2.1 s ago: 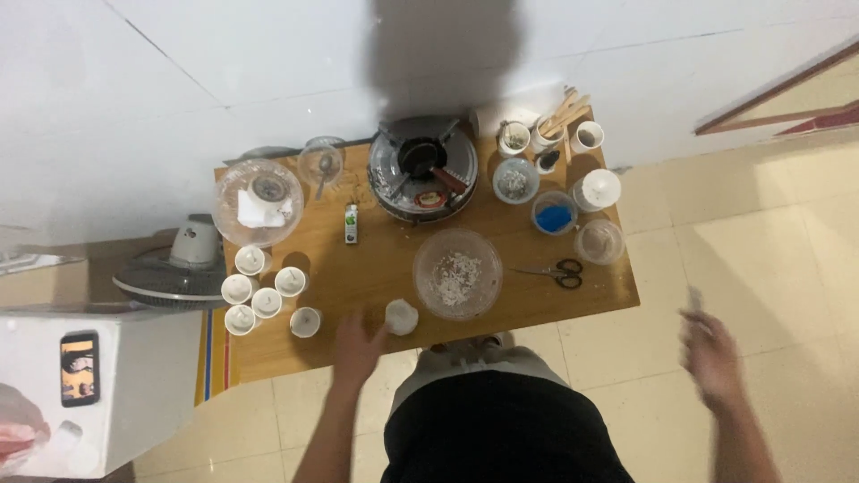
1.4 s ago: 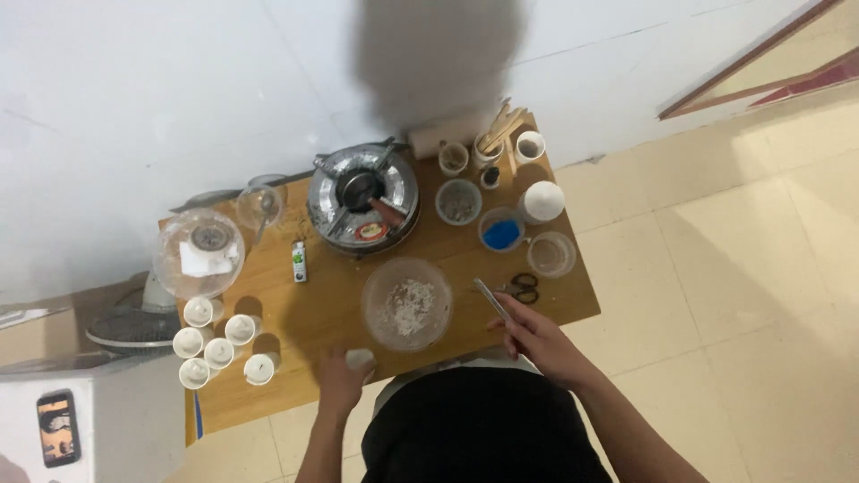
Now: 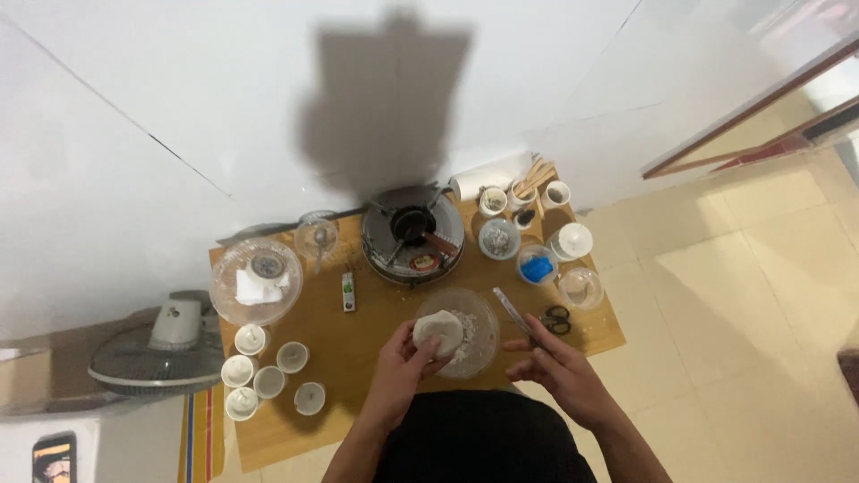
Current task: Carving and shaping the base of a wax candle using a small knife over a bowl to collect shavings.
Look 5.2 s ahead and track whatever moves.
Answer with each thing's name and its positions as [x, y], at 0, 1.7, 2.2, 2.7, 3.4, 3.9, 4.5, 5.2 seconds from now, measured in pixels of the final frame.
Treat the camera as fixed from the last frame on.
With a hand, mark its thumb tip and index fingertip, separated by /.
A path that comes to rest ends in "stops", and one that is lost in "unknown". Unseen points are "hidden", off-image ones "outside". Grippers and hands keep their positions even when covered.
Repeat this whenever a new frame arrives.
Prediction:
round white wax candle piece: [438, 333] hidden hidden [404, 335] [472, 342] stops
small metal knife: [515, 315] [536, 275] [551, 279] [569, 284] [537, 305] [542, 316] [515, 317] [530, 324]
right hand: [534, 352]/[526, 316] [570, 301]/[553, 285] unknown

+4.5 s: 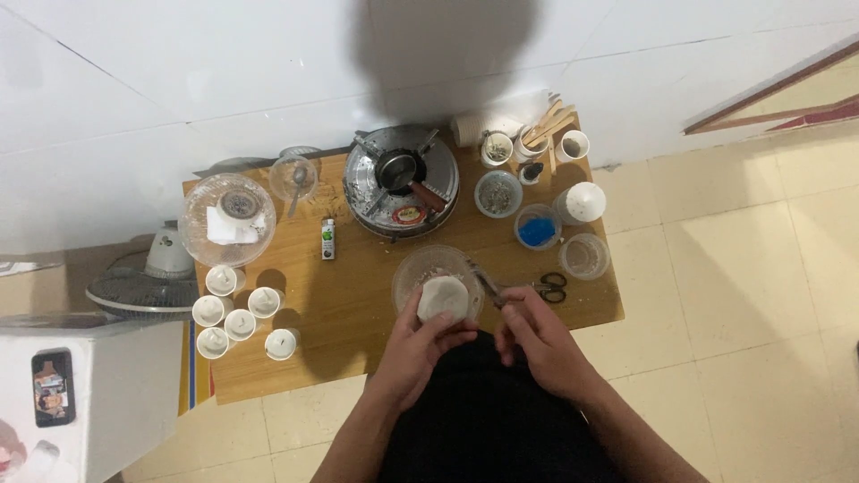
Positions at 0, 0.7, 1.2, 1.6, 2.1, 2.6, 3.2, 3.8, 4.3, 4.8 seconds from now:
round white wax candle piece: [443, 301] [435, 301] [457, 315] [457, 320] [449, 326] [447, 327] [450, 333] [443, 334] stops
small metal knife: [486, 283] [501, 293] [475, 320] [482, 330] [480, 332] [479, 332] [478, 338] stops
left hand: [451, 313]/[451, 287] [417, 309]/[434, 271] [473, 345]/[460, 291] [481, 349]/[457, 297] [474, 352]/[458, 296] [473, 351]/[454, 298] [474, 359]/[460, 305] [469, 358]/[453, 306] [466, 362]/[450, 307] [466, 362]/[447, 302]
right hand: [506, 310]/[495, 308] [515, 320]/[503, 310] [489, 314]/[470, 310] [479, 328]/[478, 289] [484, 341]/[473, 299] [485, 339]/[461, 295] [477, 345]/[454, 307] [474, 344]/[452, 310] [472, 344]/[449, 315] [473, 348]/[449, 304]

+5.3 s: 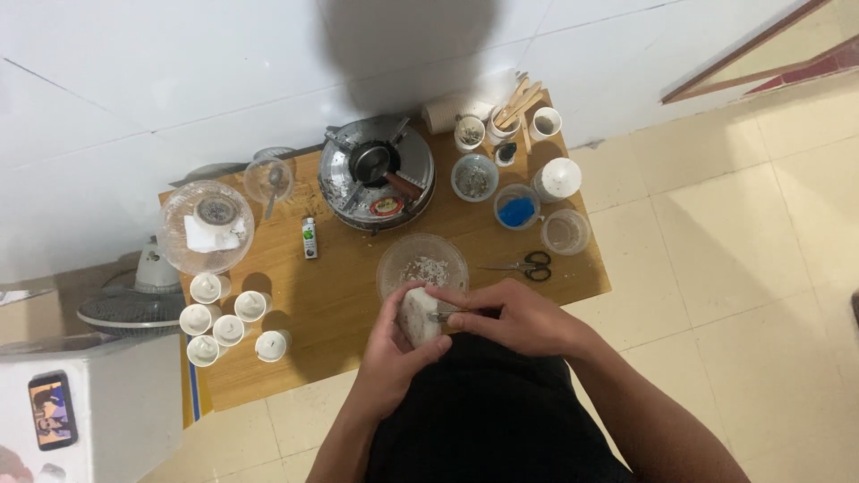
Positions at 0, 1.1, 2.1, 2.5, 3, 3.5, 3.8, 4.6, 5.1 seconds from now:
round white wax candle piece: [420, 317] [418, 303] [408, 313] [412, 315] [413, 308] [413, 307] [415, 308] [416, 314] [406, 306]
small metal knife: [447, 317] [444, 311] [432, 306] [436, 307] [440, 310] [442, 306] [441, 304] [440, 302] [450, 289]
left hand: [447, 340]/[425, 284] [446, 325]/[418, 275] [438, 329]/[410, 284] [445, 332]/[416, 285] [444, 327]/[410, 278] [445, 323]/[410, 271] [446, 321]/[415, 276] [445, 326]/[421, 286] [423, 305]/[403, 292]
right hand: [453, 322]/[428, 290] [445, 315]/[429, 280] [432, 311]/[413, 287] [442, 311]/[423, 287] [434, 310]/[412, 277] [446, 306]/[426, 281] [447, 307]/[431, 286] [436, 302]/[423, 289] [442, 291]/[441, 276]

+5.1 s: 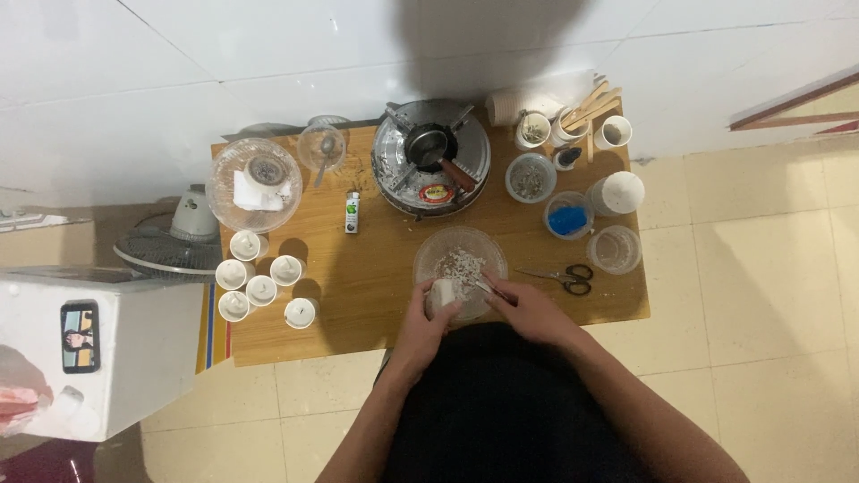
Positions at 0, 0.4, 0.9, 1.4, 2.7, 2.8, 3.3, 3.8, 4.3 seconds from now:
round white wax candle piece: [442, 298] [465, 290] [480, 289] [485, 291] [491, 301] [492, 302] [492, 307] [502, 317] [509, 319]
small metal knife: [489, 288] [500, 283] [515, 284] [522, 288] [528, 300] [529, 300] [531, 305] [541, 315] [548, 319]
left hand: [461, 301]/[440, 283] [484, 299]/[455, 265] [396, 250]/[398, 221] [412, 248]/[418, 225] [405, 259]/[410, 230] [406, 260]/[410, 231] [381, 259]/[391, 243] [402, 254]/[403, 230] [401, 244]/[406, 236]
right hand: [481, 290]/[480, 273] [471, 291]/[472, 299] [480, 285]/[483, 297] [487, 288]/[489, 299] [495, 298]/[492, 305] [496, 299]/[494, 306] [497, 306]/[493, 311] [508, 317]/[504, 319] [515, 318]/[509, 324]

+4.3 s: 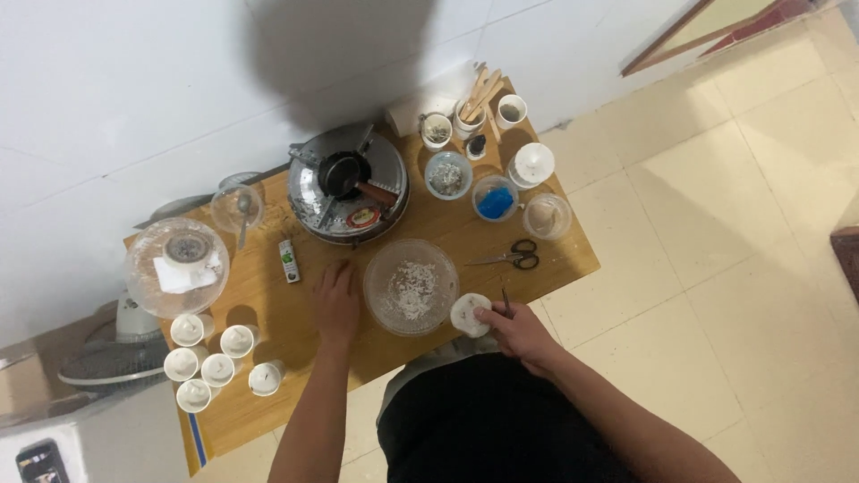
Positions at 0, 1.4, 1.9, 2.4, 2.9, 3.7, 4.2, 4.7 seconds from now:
round white wax candle piece: [471, 314] [464, 310] [463, 302] [473, 300] [481, 291] [466, 280] [452, 281] [440, 292]
small metal knife: [506, 302] [500, 300] [497, 290] [508, 286] [513, 275] [495, 257] [480, 258] [471, 277]
left hand: [351, 276]/[353, 267] [417, 291]/[413, 290] [417, 293]/[417, 289] [340, 271]/[335, 265] [346, 264]/[338, 266] [391, 288]/[394, 290] [417, 295]/[409, 297] [433, 311]/[426, 281]
right hand: [475, 312]/[473, 319] [468, 308]/[466, 314] [466, 300]/[465, 308] [476, 295]/[477, 306] [485, 286]/[484, 297] [471, 275]/[476, 284] [455, 276]/[456, 286] [436, 280]/[449, 292]

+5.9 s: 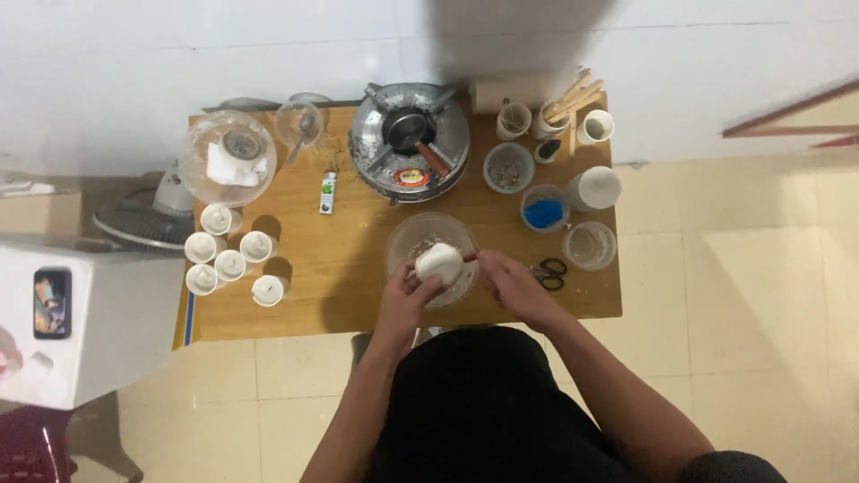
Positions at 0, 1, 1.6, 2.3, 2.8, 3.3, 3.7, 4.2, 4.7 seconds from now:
small metal knife: [474, 258] [481, 251] [473, 247] [460, 275] [451, 282] [448, 284] [451, 285] [448, 283] [451, 278]
left hand: [440, 276]/[433, 261] [450, 277]/[446, 265] [443, 272]/[452, 244] [423, 256]/[434, 253] [417, 248]/[436, 253] [415, 248]/[438, 262] [416, 248]/[438, 264] [411, 250]/[430, 265] [411, 247]/[431, 263]
right hand: [485, 253]/[470, 268] [477, 246]/[463, 240] [484, 253]/[458, 257] [466, 270]/[476, 293] [440, 285]/[440, 249] [445, 286]/[438, 249] [447, 289]/[438, 248] [446, 282]/[434, 249] [443, 280]/[435, 247]

